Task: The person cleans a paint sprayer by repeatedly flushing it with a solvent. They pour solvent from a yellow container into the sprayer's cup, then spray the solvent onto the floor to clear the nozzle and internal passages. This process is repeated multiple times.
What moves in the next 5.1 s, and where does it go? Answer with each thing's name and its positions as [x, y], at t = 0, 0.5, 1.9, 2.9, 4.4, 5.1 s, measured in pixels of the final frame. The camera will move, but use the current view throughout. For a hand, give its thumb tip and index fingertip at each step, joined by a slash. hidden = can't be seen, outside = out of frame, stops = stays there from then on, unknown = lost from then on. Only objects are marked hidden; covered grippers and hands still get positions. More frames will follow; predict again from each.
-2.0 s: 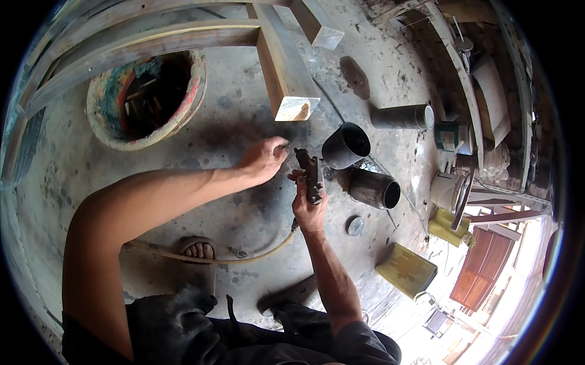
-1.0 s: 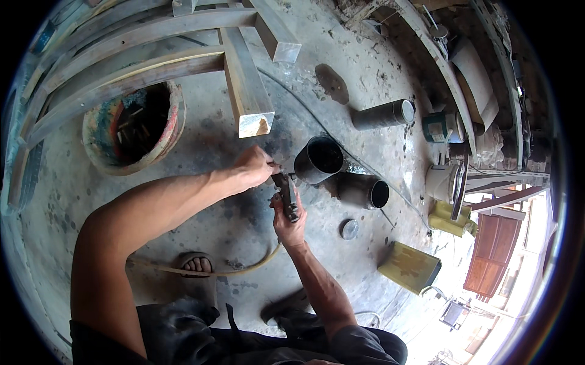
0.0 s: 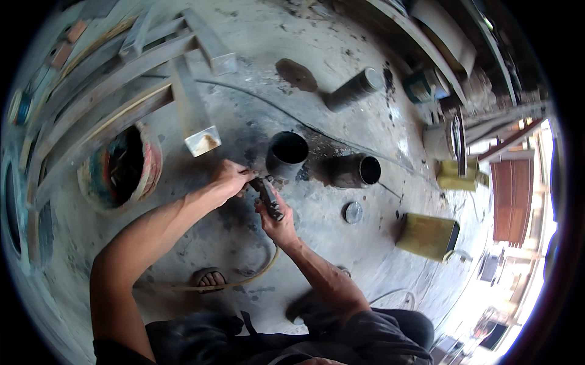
black paint spray gun with cup and hose: [268, 193] [281, 177] [267, 181] [222, 217] [252, 219] [251, 221]
yellow solvent can with cut-open top: [428, 237] [428, 237] [428, 237] [428, 237] [430, 234] [408, 251]
left hand: [254, 172]/[252, 178] [271, 152]/[255, 151] [283, 159]/[285, 143] [240, 240]/[230, 199] [247, 230]/[249, 201] [251, 230]/[242, 203]
right hand: [259, 206]/[265, 186] [274, 181]/[266, 172] [266, 176]/[250, 169] [195, 244]/[216, 213] [423, 246]/[434, 250] [422, 266]/[426, 256]

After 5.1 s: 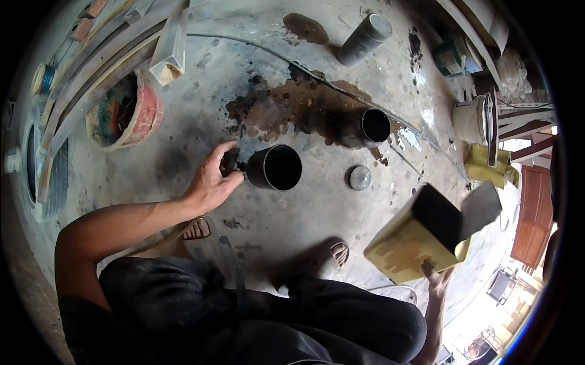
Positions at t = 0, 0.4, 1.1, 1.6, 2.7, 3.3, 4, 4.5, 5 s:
black paint spray gun with cup and hose: [238, 164] [245, 170] [246, 173] [246, 174] [229, 157] [226, 139] [265, 103] [265, 127] [263, 129]
yellow solvent can with cut-open top: [419, 237] [372, 223] [330, 216] [333, 217] [452, 235] [444, 237] [423, 248] stops
left hand: [235, 173]/[232, 145] [247, 179]/[241, 147] [244, 181]/[241, 151] [243, 182]/[242, 151] [226, 167]/[223, 137] [230, 150]/[217, 120] [271, 97]/[246, 92] [273, 107]/[259, 118] [260, 111]/[253, 114]
right hand: [432, 260]/[439, 251] [400, 264]/[421, 199] [383, 254]/[389, 161] [385, 255]/[392, 165] [451, 245]/[461, 255] [436, 248]/[444, 251] [245, 136]/[261, 114] [251, 135]/[258, 119] [250, 139]/[252, 130]

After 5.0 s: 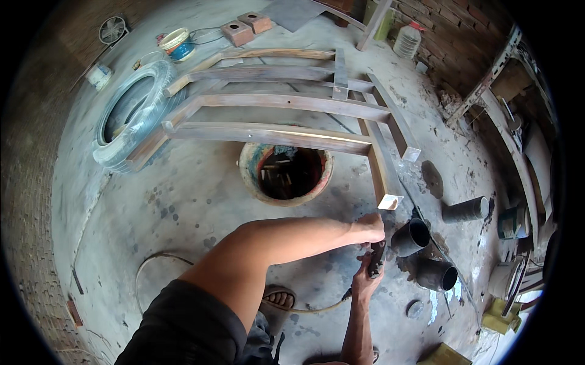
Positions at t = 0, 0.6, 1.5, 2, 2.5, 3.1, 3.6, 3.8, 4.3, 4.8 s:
black paint spray gun with cup and hose: [378, 251] [377, 253] [376, 253] [376, 254] [373, 255] [370, 256] [370, 257] stops
left hand: [380, 235]/[373, 235] [377, 236]/[370, 238] [376, 237]/[371, 236] [375, 239]/[368, 240] [371, 239]/[366, 241] [368, 238]/[360, 240] [370, 237]/[360, 240] [367, 239]/[359, 242] [368, 242]/[358, 243] [367, 239]/[357, 238]
right hand: [368, 255]/[371, 249] [367, 255]/[365, 254] [366, 255]/[372, 247] [366, 255]/[367, 253] [362, 257]/[360, 257] [357, 259]/[370, 248] stops

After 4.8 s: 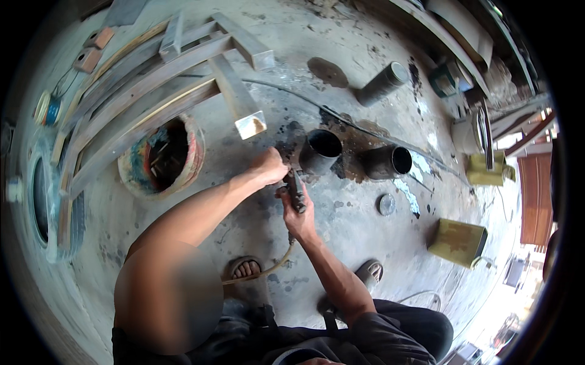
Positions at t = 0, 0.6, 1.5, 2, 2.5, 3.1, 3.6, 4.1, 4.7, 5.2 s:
black paint spray gun with cup and hose: [296, 186] [314, 216] [299, 199] [308, 191] [318, 184] [442, 208] [437, 208] [300, 210] [259, 211] [261, 205]
small metal nozzle piece: hidden [315, 190] [257, 187] [247, 205] [246, 212] [270, 208] [265, 199] hidden hidden hidden
left hand: [289, 167]/[278, 171] [317, 189]/[312, 192] [266, 186]/[266, 183] [250, 206]/[253, 203] [250, 214]/[256, 210] [274, 212]/[277, 206] [270, 203]/[274, 195] [266, 200]/[276, 197] [272, 225]/[269, 201] [259, 210]/[263, 198]
right hand: [283, 194]/[289, 175] [301, 219]/[320, 200] [284, 207]/[303, 188] [292, 197]/[315, 181] [300, 188]/[326, 168] [445, 210]/[443, 198] [437, 211]/[433, 195] [289, 217]/[302, 196] [240, 231]/[260, 204] [248, 224]/[266, 195]

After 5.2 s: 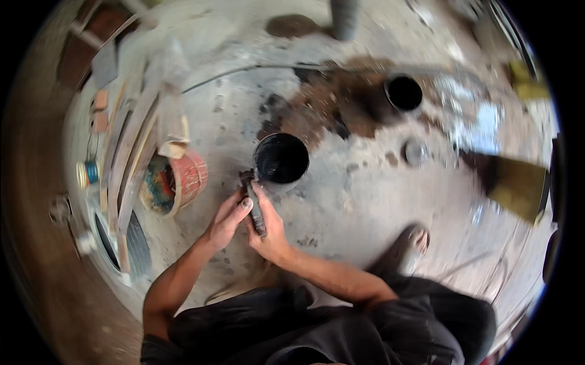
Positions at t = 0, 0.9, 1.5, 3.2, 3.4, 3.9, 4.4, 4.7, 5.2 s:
black paint spray gun with cup and hose: [253, 196] [285, 173] [292, 169] [297, 172] [297, 177] [300, 175] [302, 178] [302, 179] [306, 176]
small metal nozzle piece: hidden [318, 240] [309, 230] [307, 229] [306, 229] [304, 223] [288, 200] [300, 219] [296, 210]
left hand: [246, 203]/[257, 187] [320, 244]/[320, 237] [310, 233]/[311, 226] [310, 229]/[311, 225] [310, 229]/[310, 225] [306, 224]/[306, 221] [291, 207]/[289, 200] [302, 222]/[301, 218] [299, 212]/[297, 207]
right hand: [247, 217]/[254, 185] [283, 189]/[279, 168] [289, 183]/[287, 167] [294, 186]/[291, 164] [297, 191]/[291, 169] [300, 191]/[294, 168] [302, 193]/[296, 171] stops

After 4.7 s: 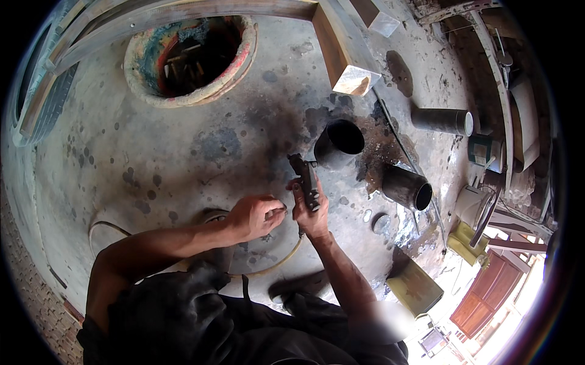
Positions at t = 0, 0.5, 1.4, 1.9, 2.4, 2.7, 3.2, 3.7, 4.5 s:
black paint spray gun with cup and hose: [307, 177] [312, 177] [307, 176] [313, 179] [312, 181] [312, 181] [310, 181] [321, 170] [325, 180]
small metal nozzle piece: [281, 210] [281, 199] [282, 197] [280, 210] [282, 212] [282, 213] [281, 212] [293, 176] hidden
left hand: [280, 214]/[281, 210] [283, 203]/[283, 197] [281, 203]/[283, 196] [280, 213]/[281, 209] [281, 216]/[281, 212] [281, 216]/[282, 212] [281, 217]/[280, 213] [291, 177]/[291, 170] [323, 195]/[325, 191]
right hand: [296, 189]/[306, 166] [298, 188]/[309, 167] [296, 188]/[306, 166] [299, 189]/[311, 167] [300, 191]/[312, 171] [300, 192]/[311, 171] [297, 192]/[309, 171] [308, 183]/[313, 163] [302, 190]/[308, 186]

